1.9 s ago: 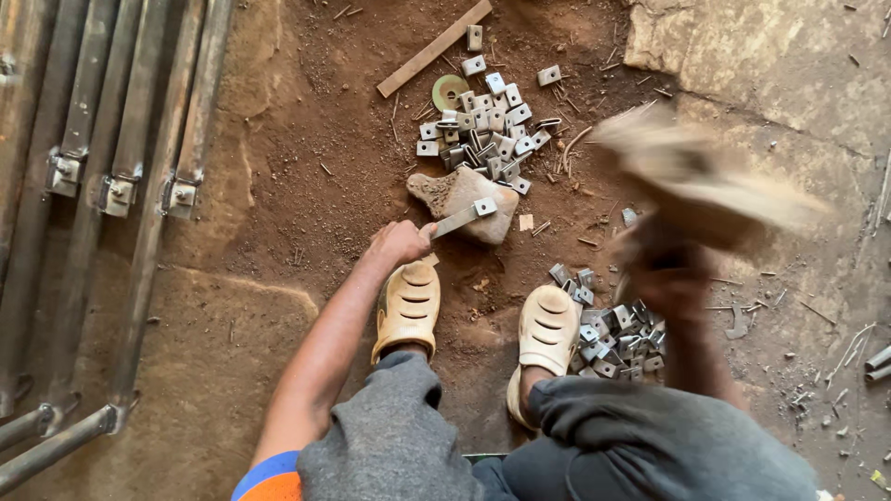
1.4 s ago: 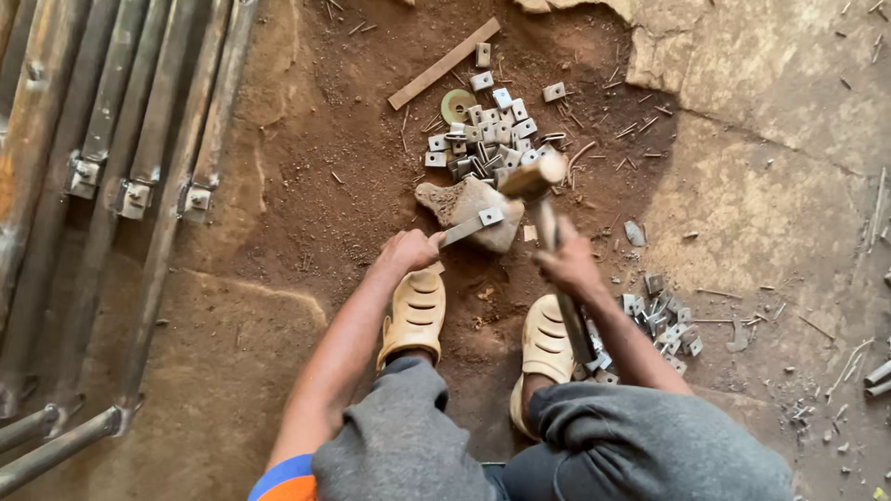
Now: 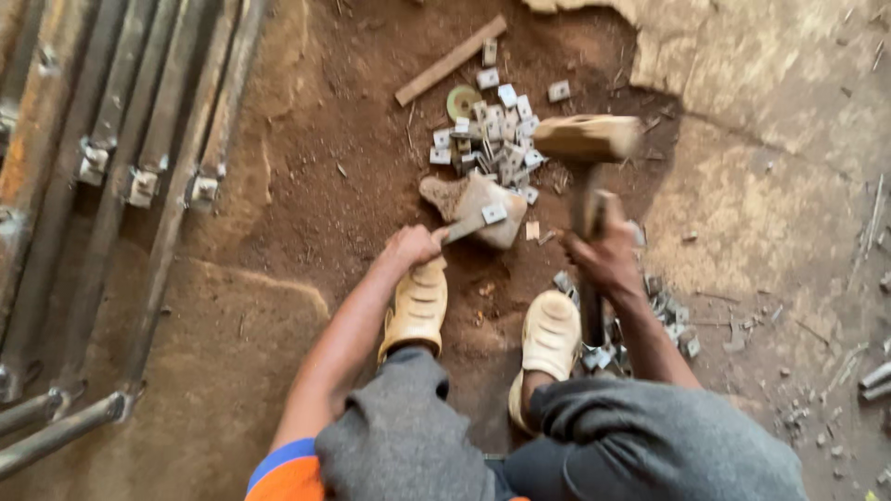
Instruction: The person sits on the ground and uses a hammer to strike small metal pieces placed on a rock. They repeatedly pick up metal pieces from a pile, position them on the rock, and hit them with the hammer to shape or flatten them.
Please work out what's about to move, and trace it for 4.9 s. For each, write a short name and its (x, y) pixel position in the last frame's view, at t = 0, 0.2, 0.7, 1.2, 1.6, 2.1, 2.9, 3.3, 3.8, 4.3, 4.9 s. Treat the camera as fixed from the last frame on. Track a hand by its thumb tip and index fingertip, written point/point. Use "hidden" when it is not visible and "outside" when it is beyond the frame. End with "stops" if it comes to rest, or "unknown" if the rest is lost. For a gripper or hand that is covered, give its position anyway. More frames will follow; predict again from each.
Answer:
steel-handled sledge hammer: (588, 181) (655, 179) (612, 175) (549, 270) (511, 320) stops
flat steel bar: (462, 228) (463, 222) (467, 229) (467, 229) (458, 227) (418, 256) (420, 260) (426, 260) (433, 270) (428, 275) (417, 272)
small folded metal bracket: (494, 213) (495, 206) (499, 213) (499, 213) (489, 192) (517, 201) (516, 201) (517, 158) hidden hidden hidden
small folded metal bracket: hidden hidden hidden hidden hidden hidden hidden hidden hidden (625, 302) (606, 260)
left hand: (446, 227)/(425, 238) (447, 229)/(425, 240) (453, 231)/(430, 244) (451, 232)/(431, 243) (440, 238)/(427, 247) (404, 273)/(389, 285) (403, 281)/(392, 292) (408, 281)/(402, 285) (417, 292)/(405, 295) (417, 296)/(400, 304) (407, 298)/(394, 305)
right hand: (567, 228)/(588, 201) (582, 213)/(609, 191) (575, 228)/(600, 204) (548, 315)/(556, 276) (517, 327)/(528, 319) (517, 208)/(522, 204) (519, 213)/(519, 190) (558, 211)/(556, 187) (611, 313)/(617, 299) (619, 306)/(634, 301) (620, 263)/(618, 247)

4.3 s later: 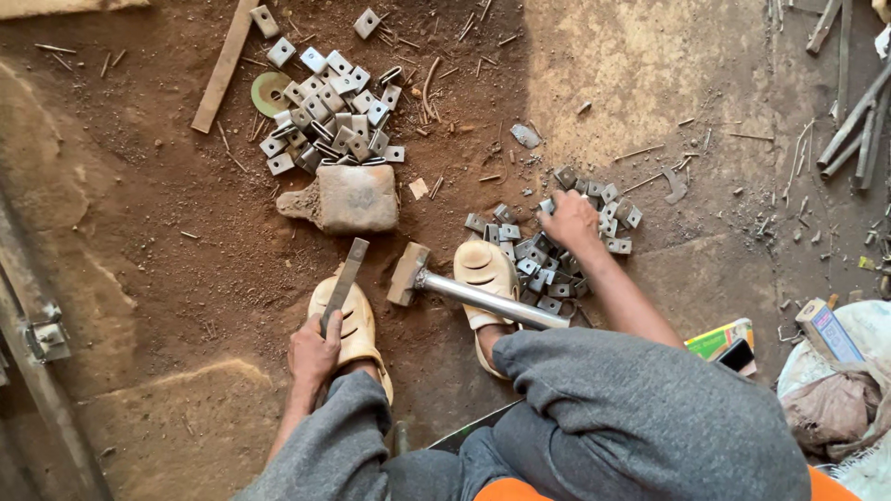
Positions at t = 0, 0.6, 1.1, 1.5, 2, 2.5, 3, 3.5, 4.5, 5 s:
steel-handled sledge hammer: (445, 287) (445, 287) (445, 287) (445, 287) (445, 287) (445, 287) (441, 281) (455, 151) (417, 156) (465, 84)
flat steel bar: (343, 284) (330, 287) (324, 294) (320, 271) (343, 244) (343, 228) (344, 230) (347, 223) (353, 217) (352, 218)
small folded metal bracket: (548, 206) (499, 184) (403, 190) (375, 199) (365, 206) (365, 199) (362, 198) (365, 191) (369, 186) (370, 185)
left hand: (340, 312)/(332, 325) (331, 319)/(327, 328) (325, 327)/(327, 332) (310, 305)/(315, 319) (330, 261)/(323, 289) (326, 241)/(316, 266) (328, 244)/(317, 266) (330, 235)/(319, 258) (337, 231)/(329, 251) (338, 230)/(329, 251)
right hand: (544, 213)/(556, 200) (512, 182)/(504, 165) (417, 192)/(410, 182) (384, 192)/(391, 194) (377, 200)/(368, 193) (384, 202)/(362, 188) (455, 295)/(454, 289) (463, 207)/(472, 200) (417, 185)/(414, 169) (426, 156)/(438, 133)

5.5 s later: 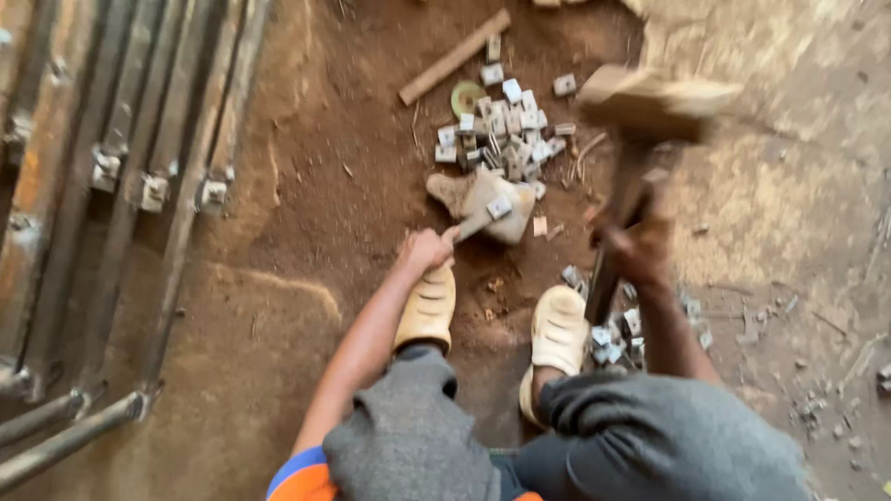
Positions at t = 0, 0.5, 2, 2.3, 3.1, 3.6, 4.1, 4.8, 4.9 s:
steel-handled sledge hammer: (640, 146) (554, 192) (510, 320) stops
flat steel bar: (471, 225) (467, 227) (450, 244) (452, 243) (468, 194) (473, 161) (464, 135) (451, 153) (453, 136)
left hand: (457, 232)/(434, 246) (454, 234)/(433, 251) (422, 269)/(412, 272) (426, 269)/(416, 273) (444, 200)/(439, 203) (441, 158)/(439, 166) (441, 138)/(434, 147) (424, 147)/(420, 156) (421, 138)/(417, 148)
right hand: (591, 214)/(622, 189) (555, 241)/(562, 211) (517, 341)/(537, 334) (517, 336)/(534, 324) stops

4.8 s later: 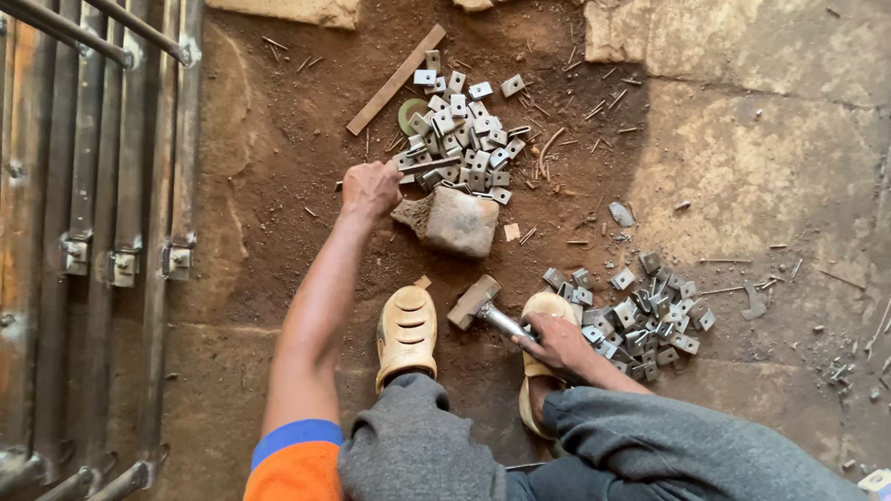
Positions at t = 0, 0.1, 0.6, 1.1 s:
flat steel bar: (415, 168) (413, 151) (400, 200) (440, 295)
left hand: (387, 169)/(384, 178) (383, 160)/(381, 171) (372, 222)/(367, 237) (426, 314)/(412, 319)
right hand: (517, 339)/(527, 324) (516, 340)/(527, 324) (586, 293)/(602, 273) (634, 287)/(654, 273)

